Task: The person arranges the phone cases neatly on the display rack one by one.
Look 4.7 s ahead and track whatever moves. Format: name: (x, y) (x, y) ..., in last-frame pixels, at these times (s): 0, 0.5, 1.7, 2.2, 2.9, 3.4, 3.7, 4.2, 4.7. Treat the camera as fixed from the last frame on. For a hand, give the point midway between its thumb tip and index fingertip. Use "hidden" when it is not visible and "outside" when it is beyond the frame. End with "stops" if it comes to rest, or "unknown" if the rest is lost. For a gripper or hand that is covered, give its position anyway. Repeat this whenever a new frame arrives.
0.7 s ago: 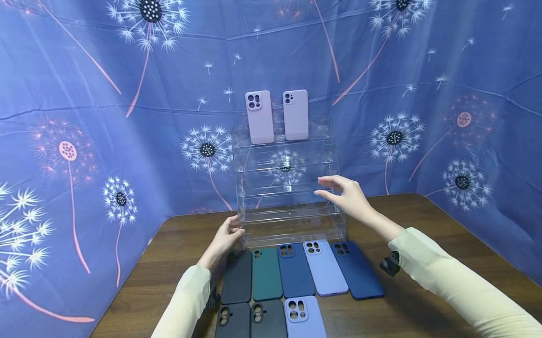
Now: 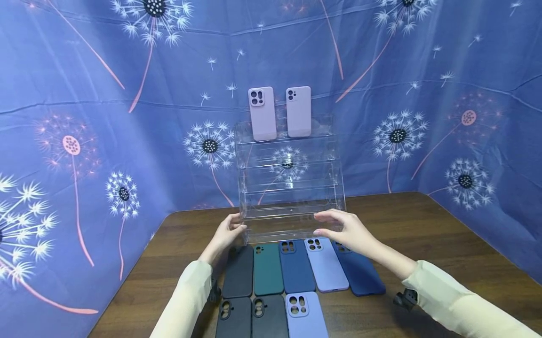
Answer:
light blue phone case: (307, 317) (307, 317) (311, 323) (314, 323) (314, 323) (317, 322) stops
right hand: (322, 226) (320, 258) (324, 311) (326, 304) (328, 316) (327, 311) (328, 314) (333, 322) (330, 310)

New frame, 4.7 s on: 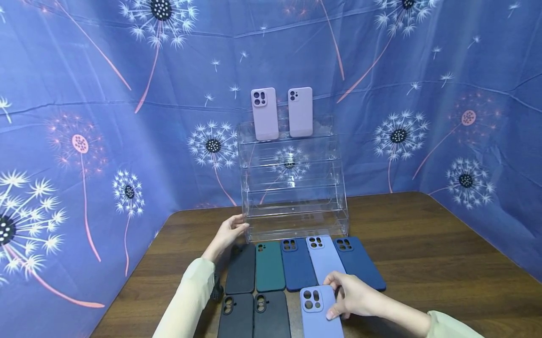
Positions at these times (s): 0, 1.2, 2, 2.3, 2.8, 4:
light blue phone case: (322, 315) (322, 296) (323, 265) (325, 249) (326, 222) (324, 174)
right hand: (331, 305) (333, 265) (338, 237) (342, 222) (344, 195) (342, 149)

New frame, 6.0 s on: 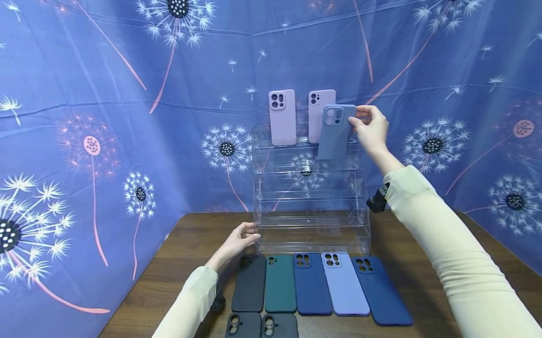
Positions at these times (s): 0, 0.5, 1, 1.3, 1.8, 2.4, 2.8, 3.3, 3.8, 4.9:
light blue phone case: (335, 132) (331, 137) (327, 141) stops
right hand: (360, 111) (353, 115) (348, 126) (349, 132) (352, 134) (363, 148) (368, 164) (360, 188) (338, 222) (293, 299)

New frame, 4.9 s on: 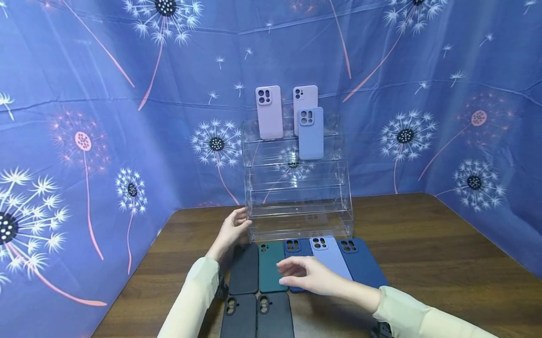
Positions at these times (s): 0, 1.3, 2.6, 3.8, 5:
black phone case: (274, 317) (283, 318) (288, 320) (296, 296) (298, 211)
right hand: (284, 276) (298, 302) (302, 313) (305, 263) (314, 181)

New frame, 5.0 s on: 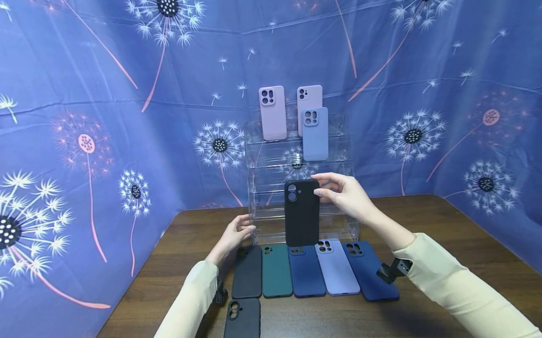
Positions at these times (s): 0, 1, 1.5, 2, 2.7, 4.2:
black phone case: (302, 213) (293, 167) (291, 152) (287, 137) (282, 134) (280, 140)
right hand: (319, 184) (309, 140) (307, 126) (303, 113) (295, 112) (306, 125)

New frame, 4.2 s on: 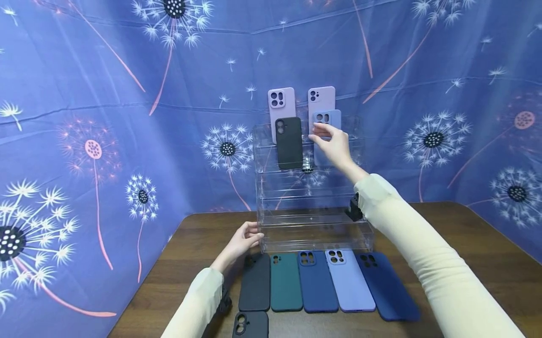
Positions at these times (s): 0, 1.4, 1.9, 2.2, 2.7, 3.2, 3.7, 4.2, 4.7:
left hand: (266, 232) (265, 233) (265, 233) (265, 233) (265, 232) (265, 234) (262, 241) (251, 266) (243, 296)
right hand: (317, 129) (365, 173) (381, 197) (378, 208) (376, 219) stops

